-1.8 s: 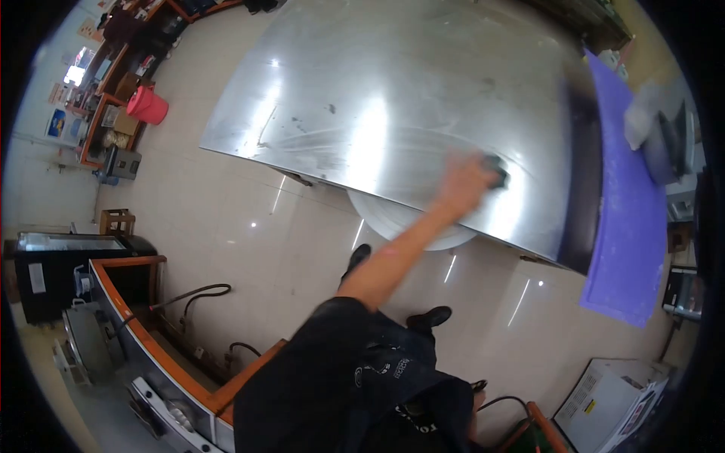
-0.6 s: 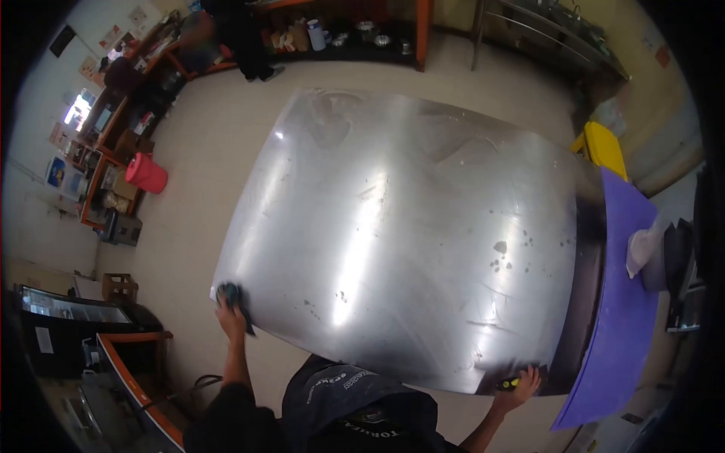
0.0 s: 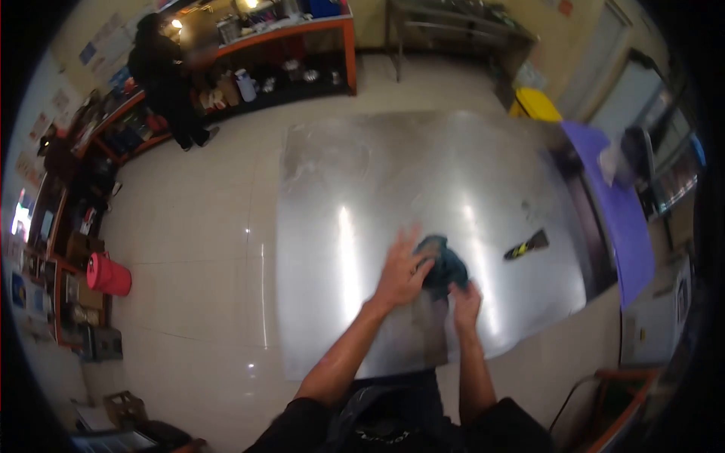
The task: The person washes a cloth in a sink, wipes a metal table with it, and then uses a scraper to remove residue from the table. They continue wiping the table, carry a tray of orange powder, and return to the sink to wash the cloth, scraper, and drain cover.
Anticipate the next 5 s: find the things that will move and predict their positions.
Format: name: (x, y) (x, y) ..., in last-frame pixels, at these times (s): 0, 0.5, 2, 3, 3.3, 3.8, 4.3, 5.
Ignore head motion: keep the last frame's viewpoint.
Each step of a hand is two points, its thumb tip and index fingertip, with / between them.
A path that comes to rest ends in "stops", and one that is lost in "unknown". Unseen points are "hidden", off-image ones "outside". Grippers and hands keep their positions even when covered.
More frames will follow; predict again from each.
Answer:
teal cloth: (442, 267) (375, 328) (389, 162) (419, 168) (378, 134) (404, 192) (465, 254) (542, 140)
scraper with black and yellow handle: (527, 246) (527, 246) (527, 246) (527, 246) (527, 246) (522, 250) (514, 148) (479, 73)
left hand: (427, 262)/(427, 250) (308, 277)/(310, 278) (287, 69)/(290, 72) (348, 126)/(362, 126) (364, 94)/(366, 104) (521, 221)/(529, 234) (514, 139)/(517, 145) (478, 74)/(476, 75)
right hand: (453, 283)/(457, 281) (443, 304)/(462, 289) (395, 154)/(411, 165) (428, 154)/(446, 173) (369, 125)/(385, 141) (426, 183)/(402, 208) (487, 259)/(468, 281) (560, 152)/(572, 164)

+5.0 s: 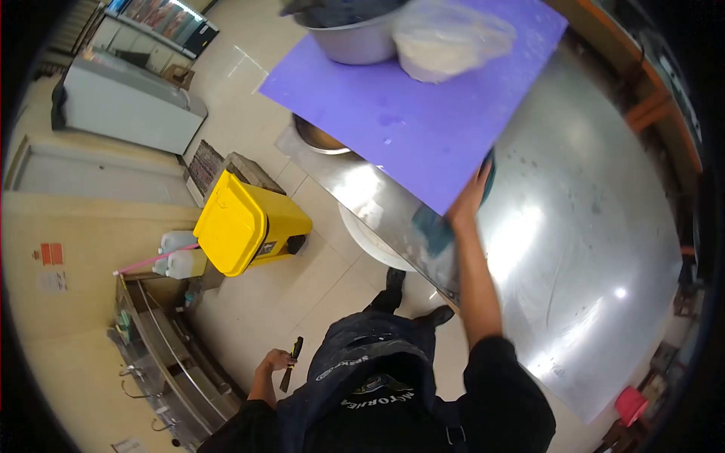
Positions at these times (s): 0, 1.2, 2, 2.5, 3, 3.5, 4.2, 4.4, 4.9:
teal cloth: (439, 224) (525, 297) (569, 423) (534, 302) (307, 150) (382, 212) hidden hidden hidden
scraper with black and yellow handle: (291, 362) (321, 290) (343, 377) (351, 403) (345, 422) (371, 430) (195, 392) (168, 396) (141, 398)
left hand: (296, 364)/(295, 363) (312, 304)/(313, 306) (340, 383)/(343, 379) (351, 415)/(355, 408) (344, 423)/(346, 420) (369, 431)/(371, 427) (197, 395)/(195, 392) (170, 400)/(168, 399) (193, 415)/(201, 426)
right hand: (435, 176)/(453, 143) (505, 278)/(546, 278) (572, 422)/(573, 424) (519, 310)/(535, 293) (290, 155)/(293, 141) (359, 207)/(377, 180) (196, 339)/(189, 333) (166, 389)/(164, 387) (139, 394)/(138, 393)

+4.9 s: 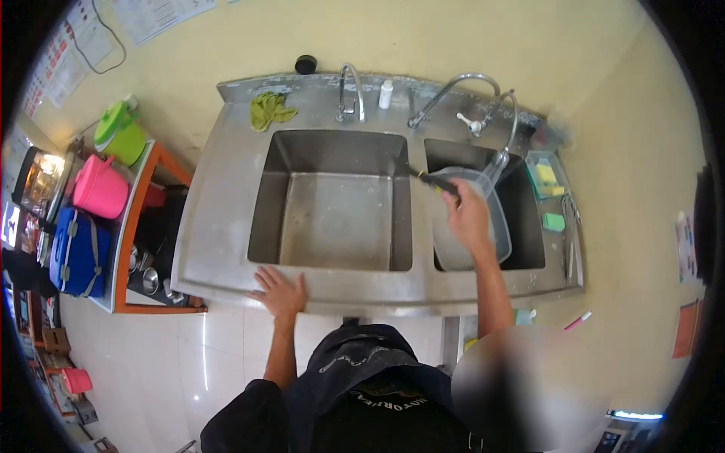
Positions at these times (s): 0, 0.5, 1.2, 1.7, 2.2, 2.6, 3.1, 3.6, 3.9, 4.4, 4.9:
scraper with black and yellow handle: (431, 180) (404, 66) stops
round metal drain strainer: hidden (335, 222) (335, 222) (333, 220) (314, 200) (311, 197) (328, 207) (325, 218) (323, 230) (417, 415) outside
lime green rag: (270, 110) (270, 110) (270, 110) (270, 110) (270, 110) (270, 110) (275, 108) (265, 121) stops
left hand: (302, 276)/(273, 266) (368, 234)/(356, 234) (336, 239)/(334, 234) (341, 231)/(343, 233) (316, 215)/(320, 212) (305, 211)/(310, 204) (276, 107)/(266, 96) (265, 125)/(254, 116) (261, 159)/(251, 148) (376, 317)/(388, 294) (385, 317)/(389, 305)
right hand: (442, 194)/(448, 181) (408, 58)/(409, 51) (370, 160)/(373, 158) (323, 185)/(324, 184) (335, 194)/(339, 190) (313, 214)/(322, 191) (323, 223)/(338, 202) (320, 236)/(334, 213) (315, 247)/(336, 222) (400, 412)/(428, 415) outside

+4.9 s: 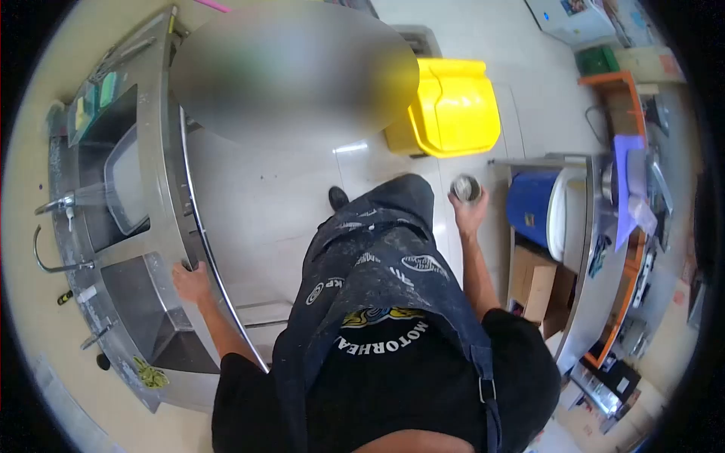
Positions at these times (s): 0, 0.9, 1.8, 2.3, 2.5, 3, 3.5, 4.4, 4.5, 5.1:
round metal drain strainer: (466, 189) (473, 124) (234, 239) (143, 356) (136, 364) (131, 359) stops
gray plastic basin: (127, 181) (127, 181) (127, 181) (127, 181) (127, 181) (127, 181) (144, 172) (109, 175) (104, 176) (86, 187)
left hand: (203, 264)/(189, 267) (193, 267)/(180, 268) (206, 283)/(194, 291) (227, 375)/(228, 384) (229, 376)/(229, 384) (177, 370)/(183, 366) (106, 201)/(116, 204) (86, 210)/(97, 217) (83, 212)/(94, 220) (74, 239)/(88, 245)
right hand: (452, 195)/(477, 183) (463, 121)/(476, 125) (233, 259)/(218, 240) (149, 370)/(140, 361) (149, 379)/(131, 366) (130, 154)/(130, 160) (179, 130)/(190, 129) (134, 120)/(143, 117) (124, 120)/(133, 118) (99, 120)/(104, 119)

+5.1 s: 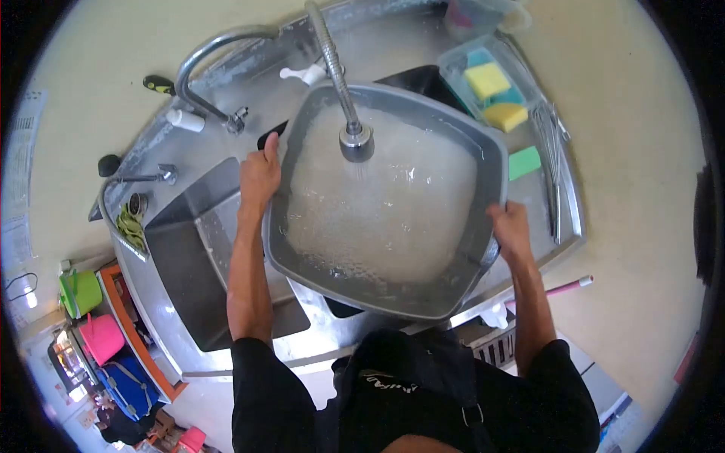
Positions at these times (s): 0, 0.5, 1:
gray plastic basin: (384, 202) (385, 235) (352, 280)
left hand: (275, 133)/(271, 161) (266, 184)/(260, 210) (235, 261)/(229, 283)
right hand: (490, 210)/(487, 216) (502, 214)/(497, 215) (471, 241)/(467, 241)

